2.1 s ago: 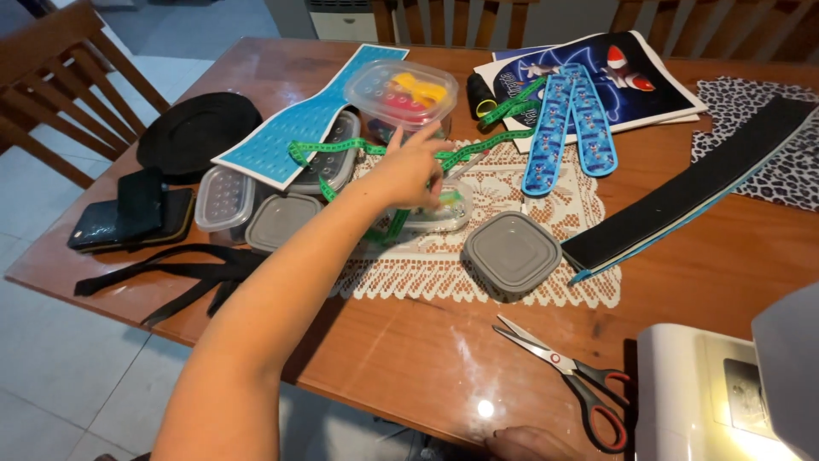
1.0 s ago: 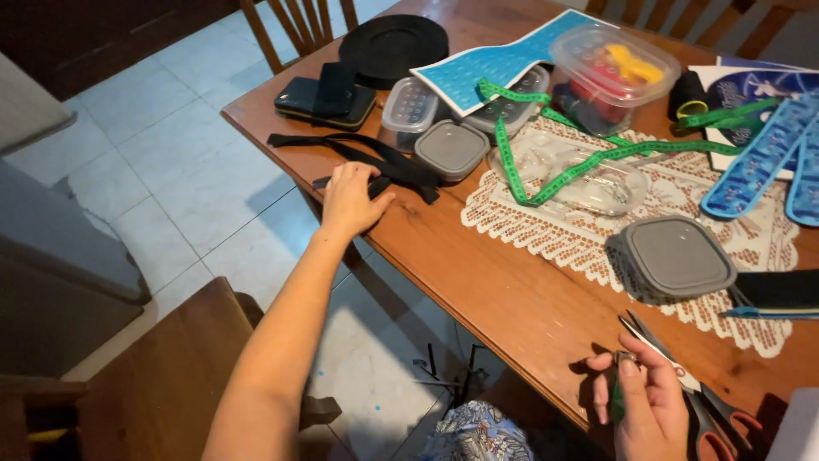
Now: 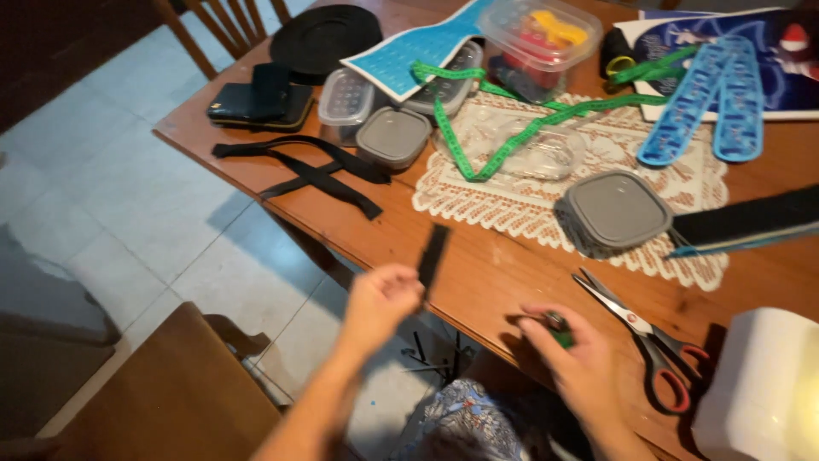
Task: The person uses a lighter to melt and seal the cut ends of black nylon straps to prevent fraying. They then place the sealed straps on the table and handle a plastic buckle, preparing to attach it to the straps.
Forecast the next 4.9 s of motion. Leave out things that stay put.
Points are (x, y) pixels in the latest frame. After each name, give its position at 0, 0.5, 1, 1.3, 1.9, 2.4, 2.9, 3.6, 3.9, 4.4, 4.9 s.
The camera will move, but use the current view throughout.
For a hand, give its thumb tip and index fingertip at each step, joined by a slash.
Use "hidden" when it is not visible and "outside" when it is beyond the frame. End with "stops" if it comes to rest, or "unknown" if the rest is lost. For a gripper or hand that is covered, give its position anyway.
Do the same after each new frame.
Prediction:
green lighter: (558, 329) (560, 332) (568, 349) (573, 353) (568, 353) (499, 354) (438, 386) (434, 409) (425, 413) (429, 410) (435, 405)
pair of short black straps: (431, 262) (515, 329) (524, 326) (525, 330) (525, 334) (422, 351) (365, 409) (368, 423) (369, 422) (373, 424) (379, 429)
left hand: (419, 296)/(419, 279) (510, 340)/(509, 334) (515, 335)/(509, 340) (510, 331)/(519, 319) (521, 346)/(516, 322) (416, 352)/(414, 344) (367, 421)/(362, 415) (364, 437)/(360, 434) (360, 431)/(350, 434) (364, 436)/(350, 436) (370, 439)/(360, 439)
right hand: (524, 327)/(522, 310) (520, 321)/(528, 328) (529, 334)/(540, 336) (536, 341)/(549, 346) (537, 336)/(551, 353) (499, 361)/(477, 334) (436, 363)/(420, 382) (424, 393)/(425, 422) (418, 389)/(426, 429) (421, 390)/(425, 426) (427, 400)/(425, 418)

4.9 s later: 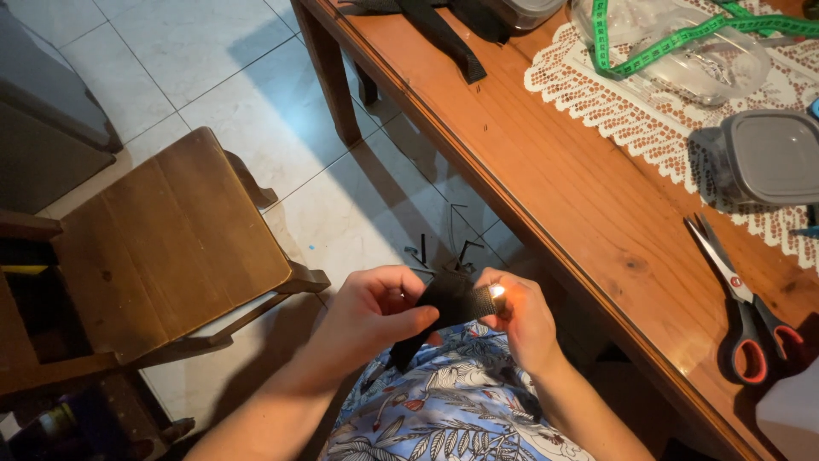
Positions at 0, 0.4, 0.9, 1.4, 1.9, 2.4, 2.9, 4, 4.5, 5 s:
green lighter: (499, 302) (504, 307) (492, 304) (495, 305) (497, 310) (509, 311) (520, 309) (511, 309) (523, 306) (517, 305)
pair of short black straps: (442, 307) (442, 309) (466, 360) (461, 351) (466, 357) (455, 307) (463, 249) (465, 252) (454, 241) (468, 235)
left hand: (436, 314)/(425, 312) (446, 323)/(439, 314) (473, 358)/(456, 346) (465, 350)/(446, 340) (468, 356)/(452, 347) (455, 307)/(444, 306) (453, 242)/(444, 254) (457, 250)/(452, 245) (453, 243)/(453, 236) (461, 243)/(458, 247)
right hand: (490, 295)/(486, 311) (498, 288)/(484, 310) (494, 288)/(485, 314) (505, 289)/(486, 320) (500, 290)/(486, 319) (517, 286)/(507, 328) (518, 285)/(502, 314) (515, 290)/(505, 318) (514, 280)/(503, 316) (509, 286)/(503, 310)

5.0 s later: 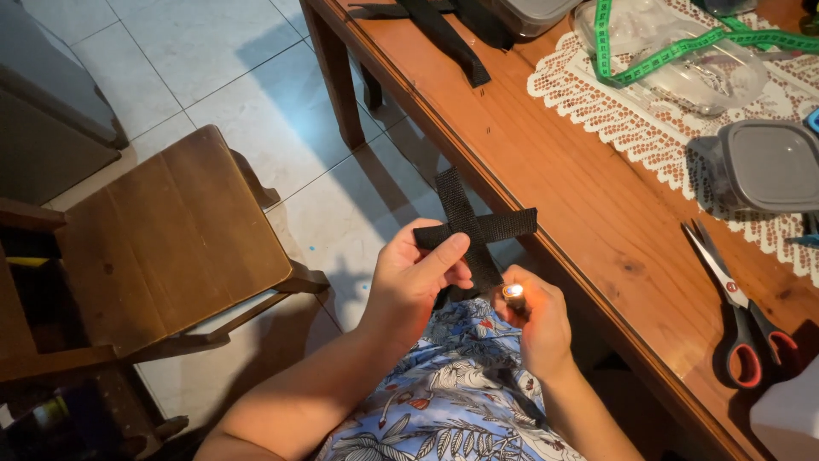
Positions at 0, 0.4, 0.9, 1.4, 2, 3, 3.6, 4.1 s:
green lighter: (516, 302) (502, 307) (508, 302) (501, 298) (548, 302) (558, 303) (586, 275) (558, 296)
pair of short black straps: (470, 232) (474, 234) (472, 233) (471, 218) (559, 120) stops
pair of short black straps: (393, 10) (393, 10) (393, 10) (393, 10) (393, 10) (419, 0) (553, 249) (520, 261)
left hand: (462, 238)/(459, 243) (469, 239)/(463, 245) (467, 243)/(456, 248) (465, 224)/(456, 224) (580, 102)/(540, 69) outside/(428, 10) (508, 254)/(514, 248) (518, 281)/(523, 255)
right hand: (509, 283)/(502, 308) (506, 286)/(484, 316) (518, 286)/(500, 314) (515, 279)/(492, 308) (565, 287)/(530, 313) (567, 298)/(539, 317) (546, 261)/(561, 283) (511, 284)/(524, 296)

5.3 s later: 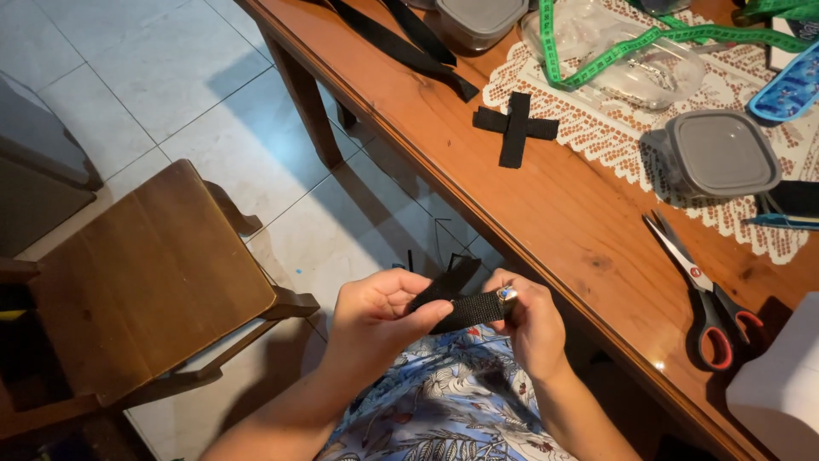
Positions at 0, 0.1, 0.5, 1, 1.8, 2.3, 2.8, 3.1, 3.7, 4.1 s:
green lighter: (507, 297) (506, 297) (505, 310) (505, 308) (513, 305) (511, 305) (512, 307) (515, 311) (512, 309) (540, 308)
pair of short black straps: (450, 301) (449, 301) (448, 298) (452, 304) (470, 342) (481, 357) (479, 355) (478, 353) (479, 354) (472, 304)
left hand: (444, 307)/(439, 301) (443, 307)/(438, 301) (441, 304)/(439, 298) (446, 310)/(441, 303) (464, 345)/(461, 340) (474, 364)/(472, 356) (472, 360)/(469, 352) (469, 357)/(468, 347) (470, 357)/(466, 348) (463, 309)/(453, 303)
right hand: (514, 283)/(490, 312) (515, 284)/(488, 310) (512, 302)/(495, 328) (510, 292)/(487, 324) (523, 291)/(499, 312) (519, 292)/(493, 316) (522, 294)/(497, 320) (525, 297)/(499, 324) (520, 295)/(500, 324) (561, 294)/(516, 309)

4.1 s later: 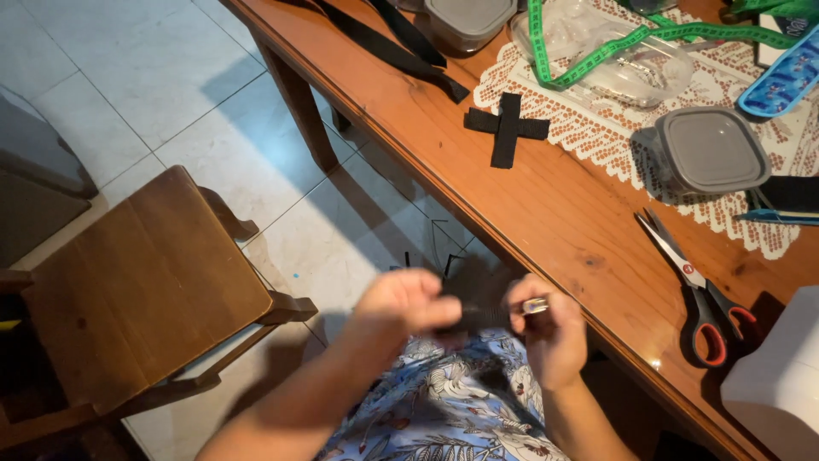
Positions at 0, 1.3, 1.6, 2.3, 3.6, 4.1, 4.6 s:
green lighter: (535, 310) (573, 326) (547, 317) (526, 302) (518, 306) (514, 310) (522, 306)
pair of short black straps: (467, 307) (530, 130) stops
long black nylon straps: (386, 32) (362, 25) (293, 68) (446, 314) (486, 337) stops
left hand: (458, 312)/(448, 307) (421, 57)/(425, 50) (329, 111)/(303, 141) (452, 287)/(464, 302) (483, 317)/(465, 334) (483, 323)/(465, 340) (483, 322)/(463, 341)
right hand: (555, 295)/(511, 311) (600, 316)/(544, 337) (501, 316)/(501, 289) (485, 300)/(491, 284) (528, 292)/(497, 318) (524, 298)/(498, 329) (533, 292)/(500, 323)

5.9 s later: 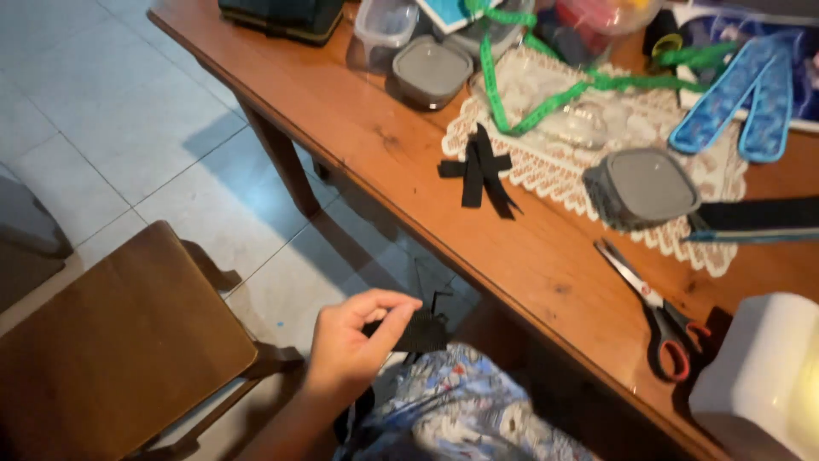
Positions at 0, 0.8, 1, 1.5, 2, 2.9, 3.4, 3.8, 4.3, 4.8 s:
green lighter: hidden (473, 314) (469, 325) (472, 334) (472, 335) (471, 343) (472, 342) (474, 347) (476, 352) (472, 354)
long black nylon straps: (407, 333) (423, 350) (430, 360) (438, 360) (439, 363) (436, 356) (441, 360) (433, 351) (431, 346) (427, 341)
left hand: (407, 309)/(416, 310) (422, 333)/(411, 348) (426, 347)/(416, 357) (435, 344)/(418, 360) (438, 347)/(421, 363) (430, 341)/(414, 357) (435, 347)/(420, 365) (423, 335)/(407, 353) (420, 332)/(405, 350) (414, 328)/(401, 344)
right hand: (611, 382)/(582, 330) (479, 289)/(459, 328) (469, 310)/(461, 343) (474, 317)/(460, 349) (474, 322)/(457, 351) (469, 322)/(462, 355) (470, 321)/(459, 355) (477, 327)/(458, 357) (474, 329)/(464, 366) (471, 338)/(464, 374)

